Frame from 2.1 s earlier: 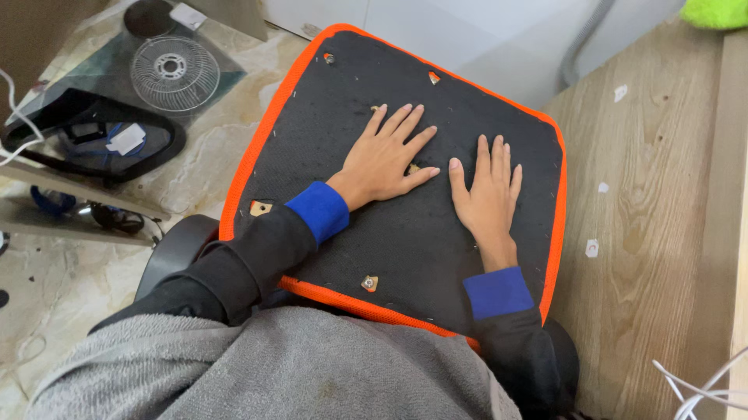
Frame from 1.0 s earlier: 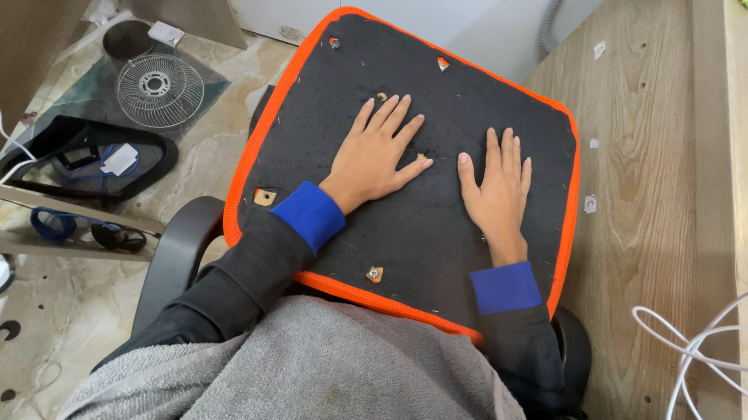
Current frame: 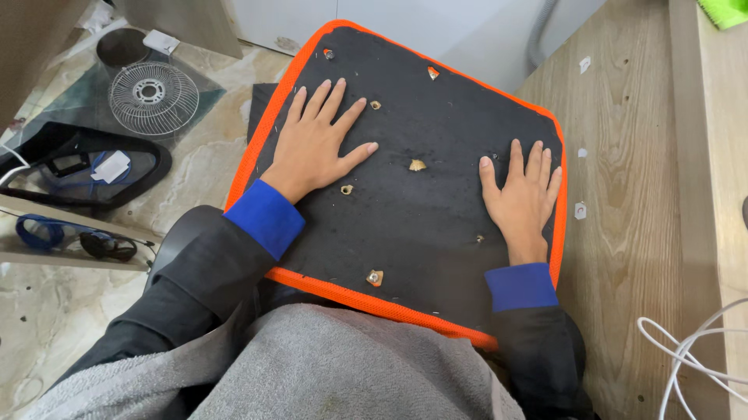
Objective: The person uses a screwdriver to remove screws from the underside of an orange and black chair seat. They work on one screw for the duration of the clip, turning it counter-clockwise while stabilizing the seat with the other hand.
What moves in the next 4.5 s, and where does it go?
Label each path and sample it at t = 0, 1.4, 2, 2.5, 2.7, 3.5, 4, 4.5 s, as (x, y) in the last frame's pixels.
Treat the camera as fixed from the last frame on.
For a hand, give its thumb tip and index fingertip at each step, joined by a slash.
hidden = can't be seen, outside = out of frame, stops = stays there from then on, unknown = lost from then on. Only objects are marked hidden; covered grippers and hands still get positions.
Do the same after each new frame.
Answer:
orange and black chair seat: (406, 183) (404, 179) (408, 174) (407, 174) (407, 173) (402, 168) stops
red and black screwdriver: hidden hidden hidden hidden hidden (441, 258) (450, 166) (482, 110)
left hand: (374, 146)/(361, 98) (342, 116)/(303, 71) (336, 105)/(296, 63) (337, 128)/(316, 89) (334, 126)/(314, 94) (445, 266)/(434, 205) (440, 183)/(436, 144) (401, 165)/(403, 131)
right hand: (485, 162)/(519, 141) (492, 151)/(532, 133) (536, 149)/(557, 129) (461, 152)/(482, 128) (461, 151)/(482, 127) (449, 174)/(453, 162) (486, 145)/(489, 136) (484, 110)/(552, 58)

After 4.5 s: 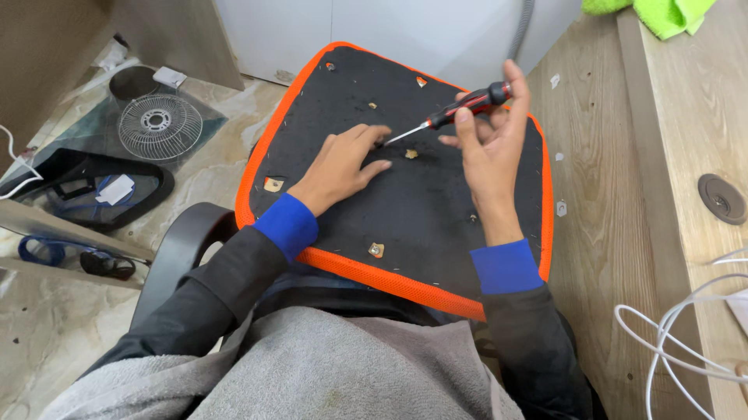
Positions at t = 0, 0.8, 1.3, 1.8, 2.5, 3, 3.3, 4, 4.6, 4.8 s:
red and black screwdriver: (456, 112) (464, 119) (454, 114) (456, 115) (450, 115) (450, 116) (454, 120) (451, 122) (484, 153) (500, 169)
left hand: (388, 164)/(390, 135) (382, 184)/(375, 145) (405, 169)/(404, 152) (405, 159)/(402, 153) (400, 158)/(399, 152) (401, 158)/(400, 149) (405, 163)/(394, 128) (394, 173)/(381, 132) (378, 155)/(356, 121) (369, 151)/(341, 116)
right hand: (457, 111)/(510, 67) (467, 113)/(515, 74) (466, 106)/(495, 74) (465, 106)/(488, 71) (459, 101)/(467, 85) (494, 100)/(458, 86) (483, 97)/(466, 94) (503, 111)/(458, 109) (524, 103)/(500, 113) (491, 120)/(495, 133)

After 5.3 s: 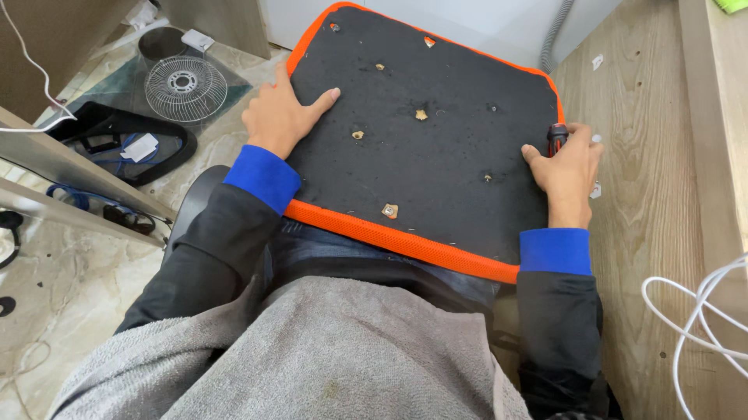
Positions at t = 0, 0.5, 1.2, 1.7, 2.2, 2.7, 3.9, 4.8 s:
red and black screwdriver: (556, 149) (558, 175) (564, 133) (561, 144) (568, 145) (561, 133) (564, 167) (564, 171)
left hand: (337, 98)/(284, 64) (327, 99)/(271, 75) (428, 178)/(416, 134) (451, 182)/(446, 138) (469, 163)/(483, 125) (435, 122)/(449, 112) (498, 179)/(492, 163) (502, 168)/(497, 161)
right hand: (525, 153)/(573, 130) (527, 171)/(562, 195) (621, 83)/(603, 82) (630, 111)/(590, 112) (662, 123)/(609, 110) (599, 100)/(593, 82) (623, 146)/(607, 138) (618, 148)/(607, 142)

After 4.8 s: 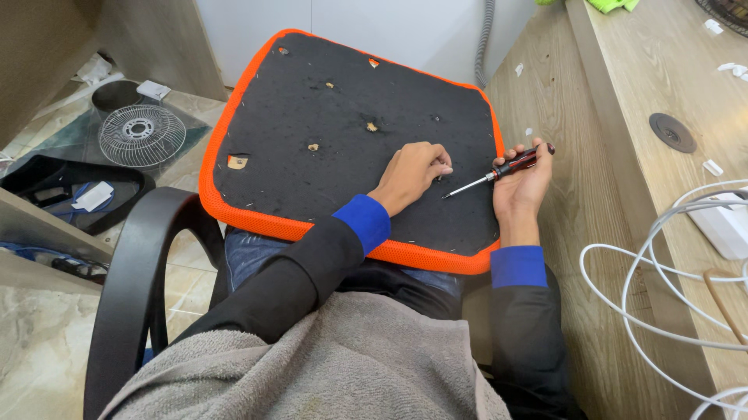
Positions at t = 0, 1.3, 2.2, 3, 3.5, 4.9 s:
red and black screwdriver: (505, 170) (523, 125) (507, 124) (504, 120) (510, 120) (502, 126)
left hand: (448, 169)/(443, 164) (450, 176)/(449, 165) (454, 175)/(448, 166) (450, 179)/(450, 164) (357, 114)/(320, 84) (432, 183)/(434, 167)
right hand: (545, 145)/(536, 142) (534, 100)/(582, 86) (525, 101)/(557, 76) (507, 111)/(549, 71) (516, 118)/(562, 77) (506, 110)/(545, 75)

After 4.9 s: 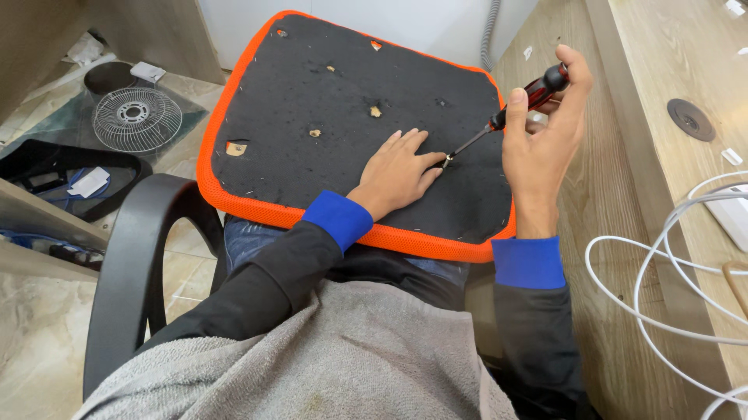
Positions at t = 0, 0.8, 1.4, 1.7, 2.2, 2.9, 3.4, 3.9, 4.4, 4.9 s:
left hand: (438, 173)/(441, 155) (443, 180)/(445, 159) (419, 168)/(446, 158) (439, 176)/(453, 147) (456, 169)/(450, 157) (454, 161)/(456, 155) (452, 160)/(455, 154) (451, 160)/(453, 154) (450, 169)/(454, 155) (445, 170)/(456, 155)
right hand: (519, 94)/(561, 56) (526, 122)/(582, 81) (510, 118)/(571, 80) (511, 118)/(563, 80) (513, 120)/(563, 84) (521, 121)/(569, 82) (521, 121)/(572, 83) (515, 120)/(565, 81) stops

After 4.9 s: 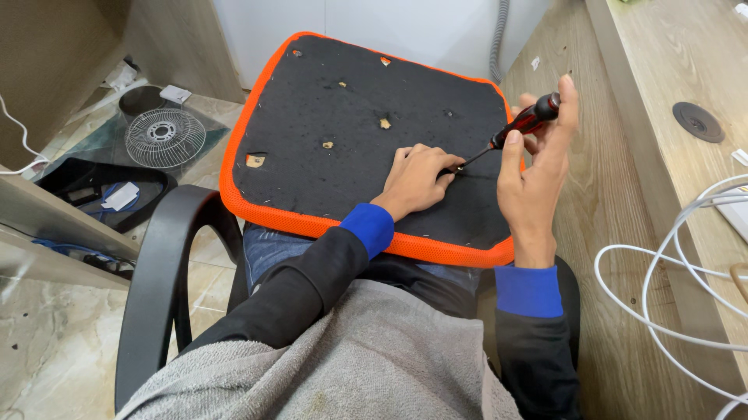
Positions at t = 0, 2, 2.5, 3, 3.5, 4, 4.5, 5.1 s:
left hand: (449, 179)/(460, 165) (253, 403)/(176, 398) (367, 377)/(352, 370) outside outside (410, 241)/(419, 211) (459, 176)/(456, 164) (458, 174)/(460, 162)
right hand: (514, 131)/(561, 93) (513, 132)/(569, 95) (514, 142)/(565, 106) (502, 142)/(546, 101) (508, 149)/(549, 107) (511, 143)/(554, 103) (509, 141)/(556, 98) (516, 145)/(558, 107)

